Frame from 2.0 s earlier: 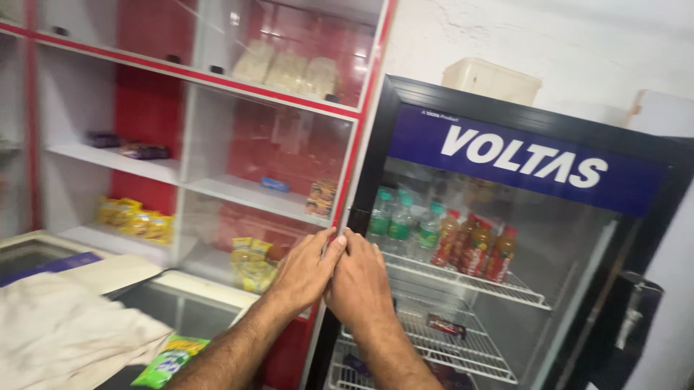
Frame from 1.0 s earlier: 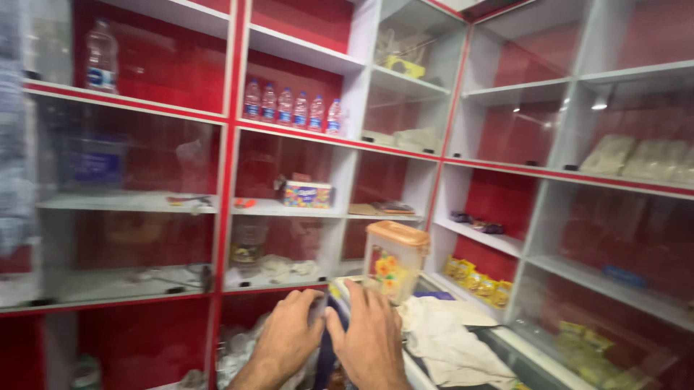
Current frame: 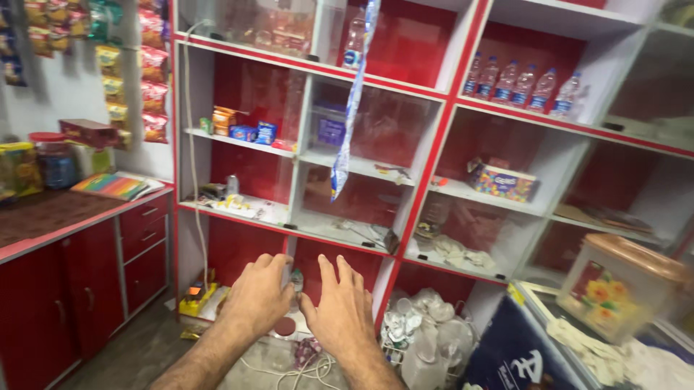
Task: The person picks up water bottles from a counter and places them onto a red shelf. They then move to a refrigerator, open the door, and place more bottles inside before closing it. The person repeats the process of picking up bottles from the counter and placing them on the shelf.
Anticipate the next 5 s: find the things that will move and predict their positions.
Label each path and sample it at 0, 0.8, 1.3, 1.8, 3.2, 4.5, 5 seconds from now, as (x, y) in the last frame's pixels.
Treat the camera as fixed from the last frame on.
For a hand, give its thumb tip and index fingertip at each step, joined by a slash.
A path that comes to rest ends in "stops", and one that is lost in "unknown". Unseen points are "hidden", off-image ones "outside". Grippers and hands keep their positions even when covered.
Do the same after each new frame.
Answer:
left hand: (288, 287)/(287, 260) outside outside outside unknown
right hand: (301, 300)/(324, 253) outside outside outside unknown

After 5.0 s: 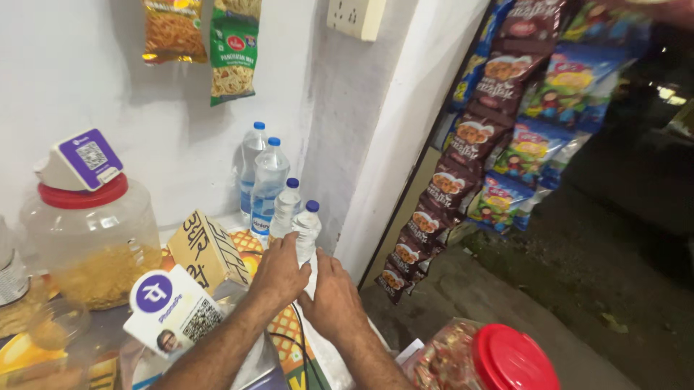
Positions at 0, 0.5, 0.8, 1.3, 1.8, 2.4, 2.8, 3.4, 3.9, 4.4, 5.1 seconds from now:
clear Kinley water bottle with dark blue cap: (304, 241) (306, 238) (304, 239) (299, 241) (317, 230) (240, 324) outside hidden hidden hidden hidden
left hand: (307, 266)/(293, 233) (311, 242)/(294, 209) (312, 239)/(296, 209) (313, 229)/(289, 209) (348, 220)/(312, 185) (250, 374)/(229, 310) outside unknown
right hand: (301, 295)/(324, 250) (309, 254)/(323, 227) (307, 251)/(320, 222) (294, 249)/(320, 215) (279, 259)/(320, 219) outside/(223, 337) outside unknown

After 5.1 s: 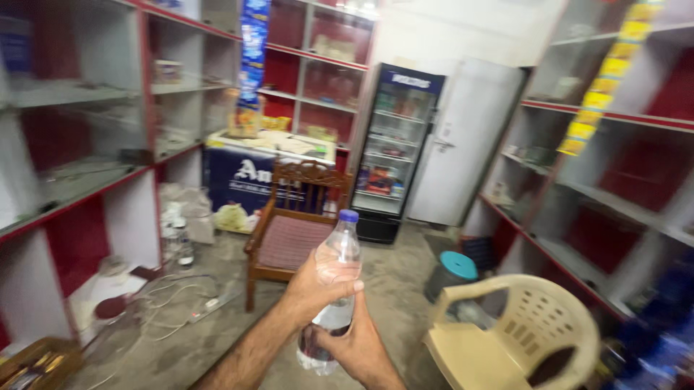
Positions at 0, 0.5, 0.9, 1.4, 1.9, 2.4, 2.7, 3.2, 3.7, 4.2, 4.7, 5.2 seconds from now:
clear Kinley water bottle with dark blue cap: (333, 292) (319, 236) (295, 214) (256, 174) (241, 158) (236, 131) (215, 122) (169, 91) (135, 58) outside outside outside
left hand: (357, 286)/(344, 251) (340, 225)/(318, 187) (312, 200)/(301, 186) (272, 162)/(260, 150) (256, 155)/(230, 149) (244, 124)/(224, 119) (227, 116)/(211, 109) (189, 85)/(171, 73) (150, 59)/(118, 49) outside outside outside
right hand: (313, 331)/(337, 284) (307, 270)/(325, 227) (288, 244)/(292, 214) (250, 195)/(260, 168) (239, 183)/(252, 158) (243, 144)/(241, 125) (225, 144)/(218, 122) (168, 120)/(171, 95) (134, 77)/(141, 58) (97, 14)/outside outside outside

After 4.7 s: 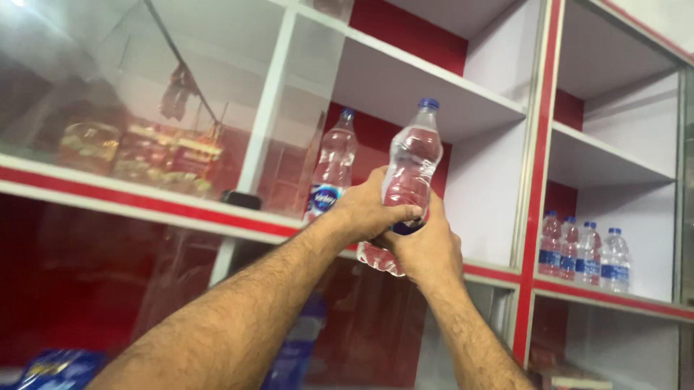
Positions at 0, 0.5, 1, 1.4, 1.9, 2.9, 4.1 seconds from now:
clear Kinley water bottle with dark blue cap: (406, 187) (394, 168) (388, 180) (387, 181) (377, 179) (371, 180) (369, 178)
left hand: (417, 215)/(389, 169) (404, 185)/(381, 156) (397, 202)/(368, 192) (369, 213)/(377, 192) (349, 210)/(308, 158) (346, 215)/(305, 160) (355, 229)/(344, 179)
right hand: (371, 233)/(420, 189) (380, 200)/(410, 173) (368, 218)/(397, 190) (367, 222)/(394, 189) (359, 214)/(365, 221) (351, 227)/(368, 229) (351, 227)/(364, 222)

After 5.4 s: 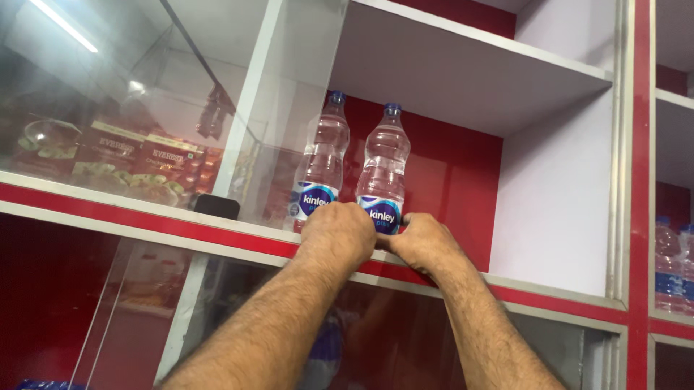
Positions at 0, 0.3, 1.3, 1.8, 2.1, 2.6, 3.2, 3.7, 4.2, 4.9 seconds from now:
left hand: (357, 237)/(349, 234) (362, 234)/(350, 230) (379, 225)/(345, 221) (375, 233)/(347, 217) (374, 231)/(346, 214) (374, 231)/(345, 216) (371, 233)/(346, 214) (367, 230)/(348, 214) (365, 233)/(340, 225) (372, 240)/(341, 224)
right hand: (364, 242)/(394, 234) (363, 240)/(397, 230) (370, 237)/(411, 201) (364, 244)/(404, 201) (369, 241)/(409, 193) (367, 244)/(404, 193) (369, 241)/(408, 199) (361, 240)/(411, 202) (364, 242)/(405, 213) (359, 240)/(396, 246)

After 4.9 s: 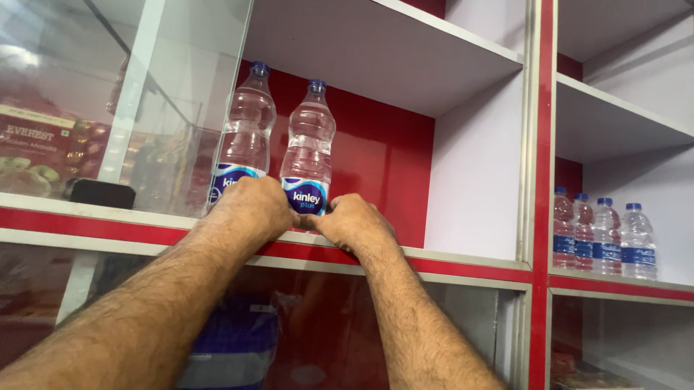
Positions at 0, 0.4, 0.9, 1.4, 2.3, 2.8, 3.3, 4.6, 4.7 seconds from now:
left hand: (302, 223)/(270, 208) (300, 216)/(269, 211) (272, 218)/(281, 213) (285, 226)/(270, 204) (157, 377)/(169, 303) outside unknown
right hand: (287, 223)/(329, 227) (291, 222)/(330, 233) (304, 203)/(344, 194) (301, 221)/(341, 201) (161, 377)/(251, 297) unknown

